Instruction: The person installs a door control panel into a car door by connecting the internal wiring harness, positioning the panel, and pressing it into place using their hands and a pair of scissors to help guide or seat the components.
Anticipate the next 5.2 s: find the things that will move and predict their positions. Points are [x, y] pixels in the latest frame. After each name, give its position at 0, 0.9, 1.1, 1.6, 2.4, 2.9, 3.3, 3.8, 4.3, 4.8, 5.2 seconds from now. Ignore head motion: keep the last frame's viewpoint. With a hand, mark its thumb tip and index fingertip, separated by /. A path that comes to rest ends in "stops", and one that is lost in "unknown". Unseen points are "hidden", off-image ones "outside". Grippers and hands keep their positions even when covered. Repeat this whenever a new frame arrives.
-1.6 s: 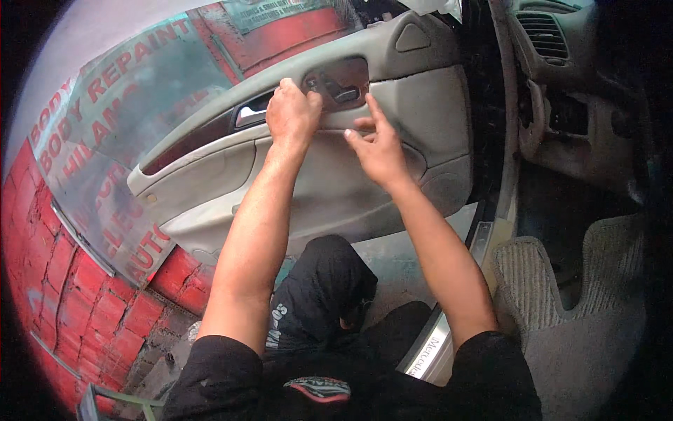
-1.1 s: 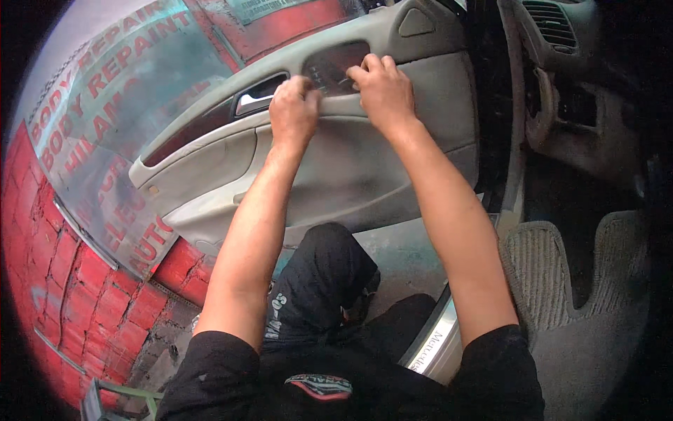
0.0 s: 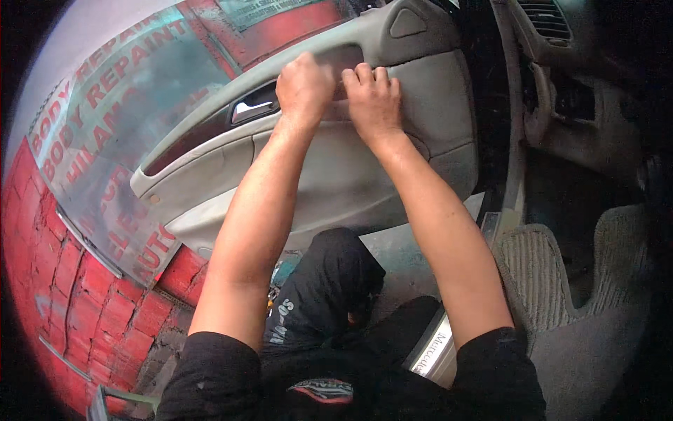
wood-trim seat control switch panel: [339, 65] [337, 63] [338, 62] [339, 59] [326, 76] [326, 75] [327, 74] [327, 75] [328, 78] [338, 76] [346, 74]
left hand: [329, 67]/[312, 67] [320, 64]/[310, 65] [323, 62]/[311, 63] [323, 63]/[310, 62] [305, 95]/[298, 72] [304, 103]/[293, 106] [316, 108]/[306, 108] [327, 110]/[313, 102] [345, 123]/[334, 103] [368, 141]/[347, 107] [345, 137]/[345, 106]
right hand: [350, 84]/[351, 80] [350, 83]/[350, 78] [351, 83]/[351, 77] [353, 80]/[352, 76] [350, 83]/[350, 74] [351, 87]/[348, 80] [348, 86]/[347, 79] [347, 92]/[344, 80] [355, 86]/[327, 70] [340, 105]/[331, 80] [371, 90]/[354, 69]

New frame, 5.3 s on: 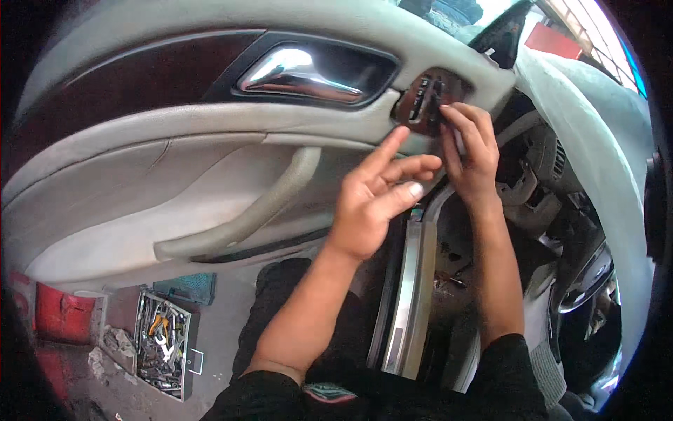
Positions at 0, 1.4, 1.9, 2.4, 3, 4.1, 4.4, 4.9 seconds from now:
grey-handled scissors: hidden hidden hidden hidden [255, 332] [401, 156] [397, 155] [389, 152]
left hand: [418, 189]/[403, 132] [219, 364]/[217, 363] [166, 363]/[158, 357] [173, 380]/[168, 379] [242, 318]/[226, 304] [403, 158]/[397, 159] [400, 164]/[397, 160] [394, 160]/[384, 163]

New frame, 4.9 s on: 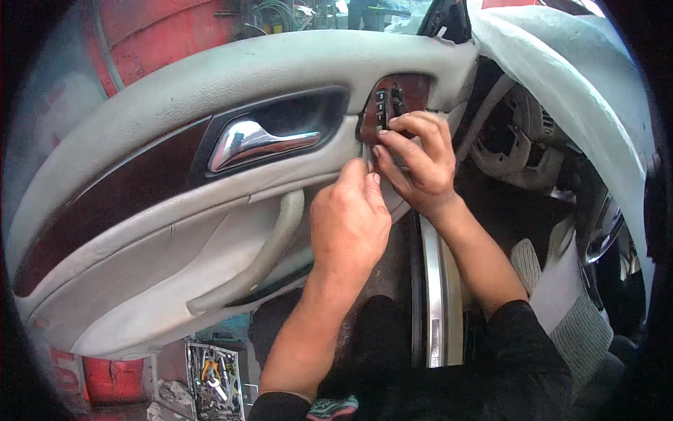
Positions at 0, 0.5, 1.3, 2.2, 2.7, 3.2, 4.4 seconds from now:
grey-handled scissors: [369, 168] [396, 216] [393, 162] [406, 165] [384, 156] [398, 164] [408, 229]
left hand: [375, 175]/[368, 180] [397, 181]/[401, 198] [403, 175]/[399, 185] [409, 167]/[415, 180] [390, 170]/[389, 177] [399, 160]/[410, 172] [387, 155]/[397, 174]
right hand: [385, 149]/[389, 130] [390, 141]/[391, 127] [407, 140]/[398, 128] [408, 131]/[404, 122] [408, 131]/[403, 123] [407, 132]/[404, 120] [397, 132]/[397, 120]

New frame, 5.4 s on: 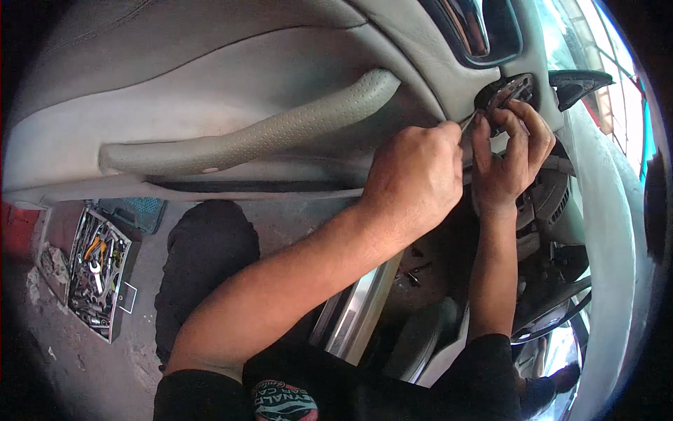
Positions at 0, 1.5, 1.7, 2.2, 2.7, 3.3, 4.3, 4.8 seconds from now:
wood-trim seat control switch panel: [507, 96] [501, 90] [498, 89] [497, 87] [496, 78] [483, 65] [489, 70] [481, 68]
grey-handled scissors: [463, 127] [436, 184] [448, 165] [428, 124] [406, 90] [418, 104] [517, 56] [550, 33]
left hand: [458, 146]/[445, 155] [471, 132]/[459, 151] [473, 130]/[462, 145] [459, 109]/[445, 117] [441, 79]/[430, 87] [446, 88]/[437, 105] [515, 65]/[512, 40] [516, 74]/[512, 60]
right hand: [483, 118]/[497, 111] [460, 119]/[482, 105] [447, 125]/[476, 109] [480, 120]/[505, 106] [477, 103]/[490, 94] [469, 90]/[482, 82] [472, 92]/[478, 87] [457, 88]/[471, 81]

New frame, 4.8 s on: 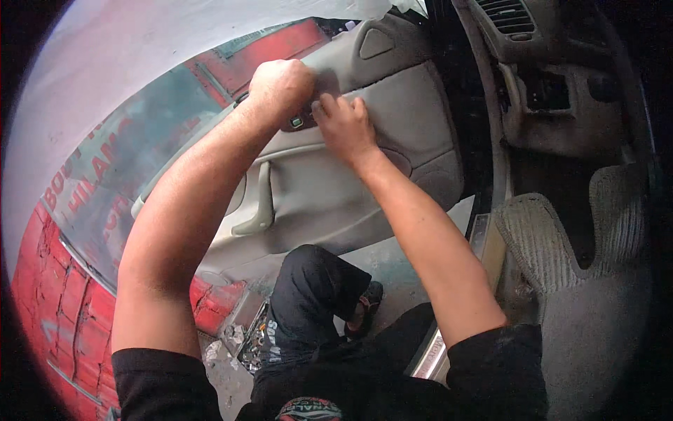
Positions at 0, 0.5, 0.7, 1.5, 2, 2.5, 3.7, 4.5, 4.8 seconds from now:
wood-trim seat control switch panel: [311, 103] [306, 103] [305, 103] [305, 101] [290, 106] [302, 101] [308, 103] stops
grey-handled scissors: [265, 78] [255, 55] [253, 53] [247, 68] [247, 112] [266, 132] [291, 167] [310, 156] [304, 158]
left hand: [297, 93]/[294, 91] [295, 72]/[296, 73] [294, 70]/[296, 73] [292, 81]/[288, 84] [253, 113]/[244, 107] [272, 129]/[265, 134] [291, 122]/[288, 133] [288, 130]/[293, 132] [289, 132]/[296, 134]
right hand: [324, 120]/[320, 110] [323, 121]/[318, 107] [323, 122]/[318, 107] [319, 117]/[318, 111] [302, 125]/[302, 106] [314, 118]/[314, 100] [323, 110]/[325, 108] [325, 117]/[323, 106] [322, 124]/[316, 103]

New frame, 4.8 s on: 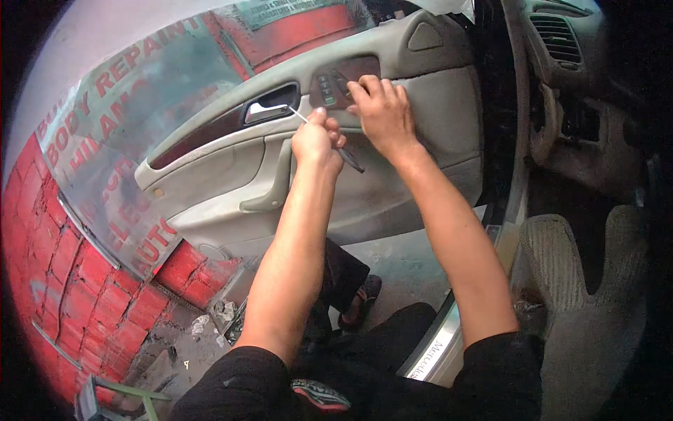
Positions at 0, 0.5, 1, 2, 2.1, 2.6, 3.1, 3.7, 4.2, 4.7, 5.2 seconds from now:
wood-trim seat control switch panel: [341, 84] [340, 83] [344, 83] [338, 83] [344, 83] [354, 80] [364, 77] [389, 68] stops
grey-handled scissors: [328, 139] [313, 155] [300, 130] [306, 148] [311, 149] [344, 167] [354, 159] [354, 119] [354, 113] [354, 114] [359, 119]
left hand: [316, 110]/[323, 113] [301, 110]/[313, 116] [314, 96]/[309, 106] [313, 127]/[314, 127] [315, 129]/[313, 128] [339, 136]/[344, 142] [345, 125]/[351, 128] [354, 120]/[354, 124] [355, 116]/[355, 117] [355, 120]/[356, 119] [359, 120]/[361, 124]
right hand: [353, 107]/[351, 85] [361, 96]/[356, 86] [361, 93]/[361, 90] [363, 91]/[358, 83] [364, 91]/[359, 84] [381, 92]/[367, 80] [388, 93]/[373, 81] [403, 87]/[394, 74] stops

